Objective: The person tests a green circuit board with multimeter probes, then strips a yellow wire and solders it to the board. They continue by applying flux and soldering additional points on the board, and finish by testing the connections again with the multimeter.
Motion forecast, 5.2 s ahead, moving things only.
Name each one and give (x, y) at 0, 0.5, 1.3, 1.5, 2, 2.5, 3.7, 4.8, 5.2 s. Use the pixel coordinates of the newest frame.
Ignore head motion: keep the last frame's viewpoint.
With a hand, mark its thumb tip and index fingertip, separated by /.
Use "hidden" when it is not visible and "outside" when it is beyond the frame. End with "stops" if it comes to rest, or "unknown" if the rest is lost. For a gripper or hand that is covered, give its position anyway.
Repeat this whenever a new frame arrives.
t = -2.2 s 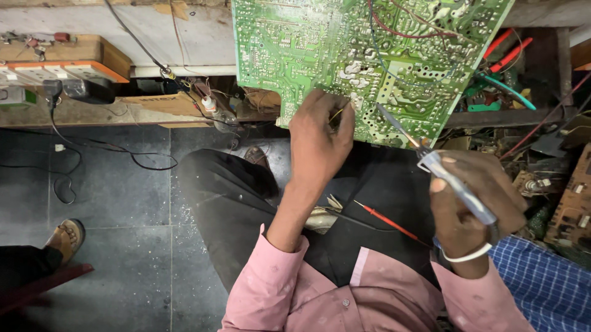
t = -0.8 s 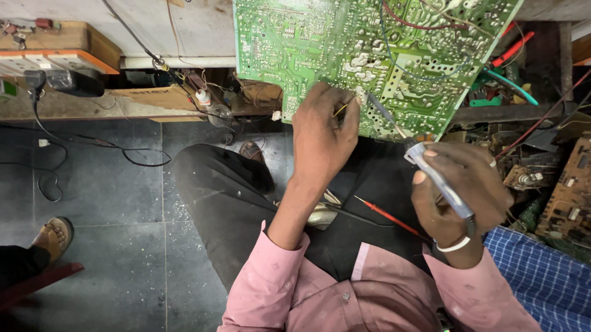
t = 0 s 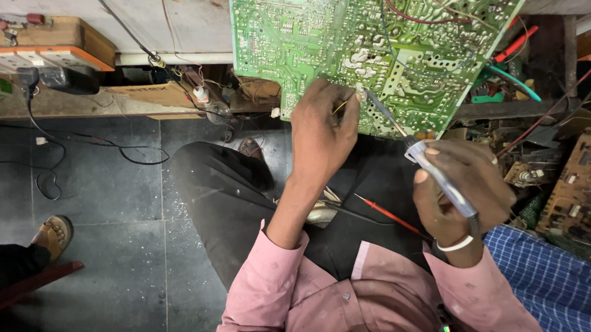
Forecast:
soldering iron: (426, 161) (444, 160) (465, 161) (472, 162) (484, 164) (494, 167) (479, 163) (454, 167) (411, 164)
short yellow wire: (340, 107) (340, 106) (345, 105) (349, 104) (353, 99) (359, 100) (356, 107) (263, 115) (248, 110)
left hand: (355, 97)/(349, 96) (356, 96)/(349, 96) (363, 94)/(357, 96) (366, 92)/(361, 94) (371, 86)/(364, 86) (374, 86)/(368, 89) (373, 92)/(367, 95) (264, 118)/(267, 123) (248, 114)/(252, 119)
right hand: (421, 160)/(430, 151) (440, 160)/(449, 156) (462, 166)/(473, 153) (470, 168)/(482, 154) (480, 173)/(493, 159) (490, 173)/(502, 162) (478, 168)/(484, 163) (456, 169)/(461, 158) (414, 170)/(422, 155)

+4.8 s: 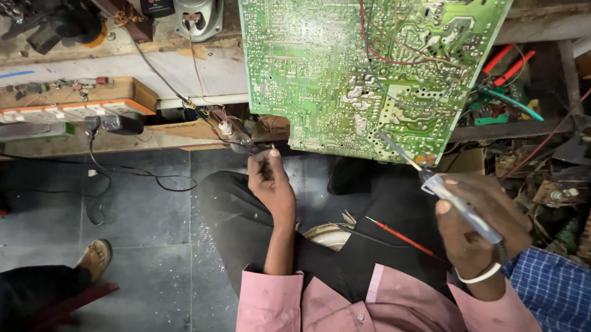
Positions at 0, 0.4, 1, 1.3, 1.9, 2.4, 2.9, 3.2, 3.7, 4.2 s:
soldering iron: (443, 191) (400, 189) (391, 180) (391, 177) (394, 178) (395, 178) (401, 181) (421, 186) (517, 176) outside
short yellow wire: (272, 148) (261, 143) (261, 141) (261, 141) (262, 141) (262, 140) (264, 141) (266, 142) hidden hidden
left hand: (273, 151)/(276, 155) (261, 147)/(265, 151) (261, 145)/(264, 149) (261, 144)/(265, 149) (261, 143)/(266, 149) (261, 143)/(266, 149) (262, 144)/(266, 150) (266, 145)/(270, 152) (269, 148)/(272, 154) (289, 158)/(286, 167)
right hand: (445, 193)/(449, 183) (403, 195)/(409, 181) (390, 184)/(396, 173) (390, 182)/(397, 169) (392, 182)/(400, 170) (393, 182)/(401, 169) (404, 190)/(406, 173) (426, 198)/(429, 183) (515, 180)/(533, 171) outside

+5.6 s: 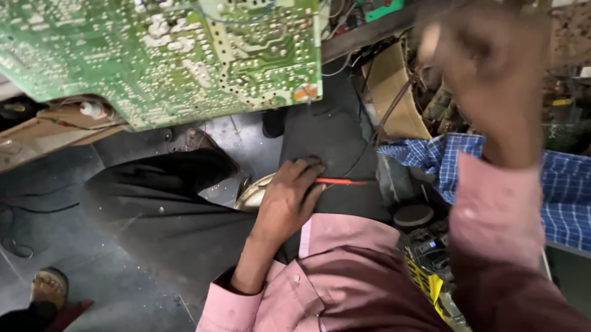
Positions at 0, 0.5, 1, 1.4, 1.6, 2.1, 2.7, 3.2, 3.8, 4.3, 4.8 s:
red multimeter probe: (336, 182) (307, 183) (320, 106) (275, 94) (269, 103) (267, 102) (260, 102) (246, 111) (260, 108) (270, 112) (281, 94)
black multimeter probe: hidden (289, 186) (209, 181) (203, 133) (206, 130) (218, 135) (219, 134) (206, 133) (212, 127) (211, 130) (225, 121)
left hand: (324, 186)/(322, 166) (271, 201)/(261, 182) (147, 205)/(112, 154) (126, 125)/(94, 97) (141, 125)/(111, 109) (162, 122)/(139, 109) (172, 120)/(153, 107) (183, 109)/(170, 92) (183, 111)/(168, 95) (168, 107)/(149, 91) (184, 95)/(163, 74)
right hand: (426, 54)/(426, 41) (322, 199)/(304, 188) (273, 140)/(273, 122) (187, 105)/(169, 82) (185, 117)/(168, 94) (185, 112)/(165, 90) (182, 107)/(160, 86) (190, 99)/(162, 69) (196, 99)/(174, 74) (197, 102)/(181, 84) (209, 83)/(196, 55)

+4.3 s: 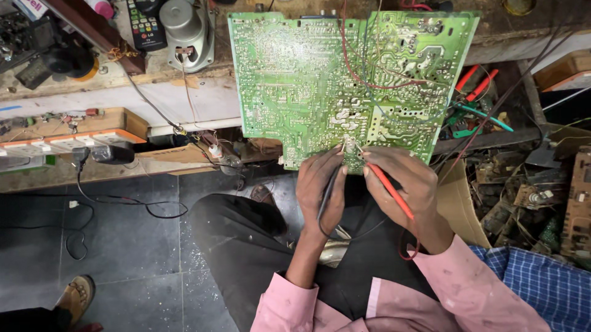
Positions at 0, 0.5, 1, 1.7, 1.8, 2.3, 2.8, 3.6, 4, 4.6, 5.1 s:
red multimeter probe: (388, 186) (400, 176) (392, 185) (373, 172) (372, 174) (366, 177) (368, 179) (364, 180) (363, 178) (362, 188) (367, 182)
black multimeter probe: (328, 189) (344, 186) (326, 196) (286, 190) stops
left hand: (343, 166)/(340, 154) (360, 161)/(359, 147) (335, 172)/(328, 160) (305, 166)/(274, 161) stops
right hand: (368, 167)/(368, 155) (380, 158)/(382, 142) (369, 164)/(371, 152) (347, 150)/(349, 145) (345, 153)/(346, 148) (341, 151)/(345, 150) (340, 154)/(344, 153) (340, 151)/(342, 150) (340, 152)/(341, 148) (341, 158)/(340, 154) (342, 154)/(345, 153)

